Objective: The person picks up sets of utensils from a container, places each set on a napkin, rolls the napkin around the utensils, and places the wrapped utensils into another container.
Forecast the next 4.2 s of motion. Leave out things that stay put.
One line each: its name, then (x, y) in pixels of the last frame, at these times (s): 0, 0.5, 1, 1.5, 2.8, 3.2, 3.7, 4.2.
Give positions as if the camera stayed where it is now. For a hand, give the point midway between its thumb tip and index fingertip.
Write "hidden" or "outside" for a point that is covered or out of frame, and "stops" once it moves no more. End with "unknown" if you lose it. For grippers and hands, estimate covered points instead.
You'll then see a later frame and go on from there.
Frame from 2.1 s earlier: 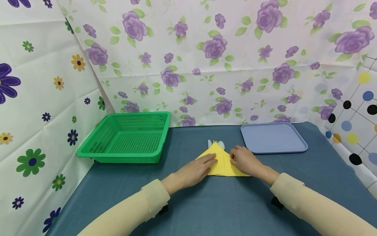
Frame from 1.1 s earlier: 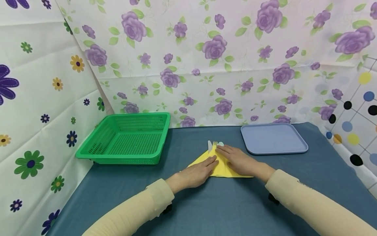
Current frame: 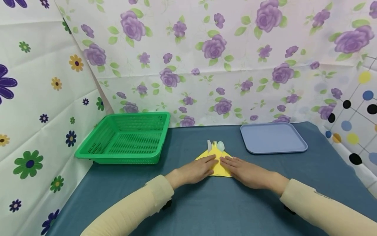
right hand: (222, 168) (222, 177) unknown

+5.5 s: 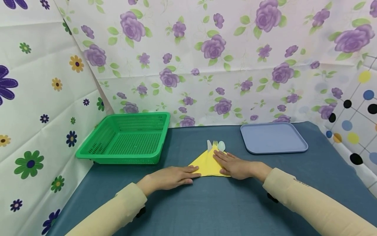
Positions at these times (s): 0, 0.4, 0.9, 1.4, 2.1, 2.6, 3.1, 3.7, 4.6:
left hand: (195, 177) (188, 173) (187, 172) (204, 168) (210, 167) (212, 165) (215, 166) (215, 166) unknown
right hand: (213, 162) (213, 162) (213, 162) (213, 162) (213, 162) (223, 164) (237, 171) (241, 170) (237, 163)

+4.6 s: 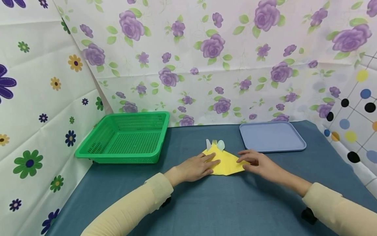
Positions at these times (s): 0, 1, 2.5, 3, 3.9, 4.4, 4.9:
right hand: (236, 162) (224, 162) (216, 165) (215, 163) stops

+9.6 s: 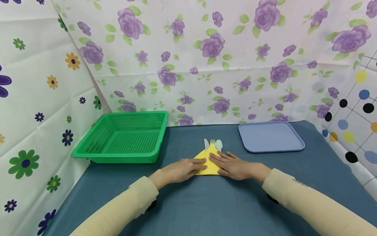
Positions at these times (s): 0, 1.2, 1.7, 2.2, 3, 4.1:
left hand: (202, 169) (202, 171) (202, 172) (202, 172) (197, 174) (192, 162)

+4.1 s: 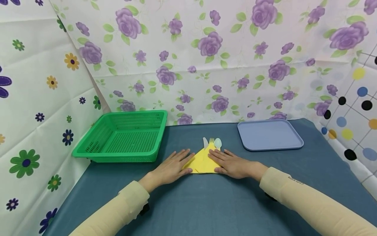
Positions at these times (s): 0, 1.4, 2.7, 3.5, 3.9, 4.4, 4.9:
left hand: (191, 161) (183, 161) (185, 163) (191, 161) (198, 159) (204, 160) (211, 161)

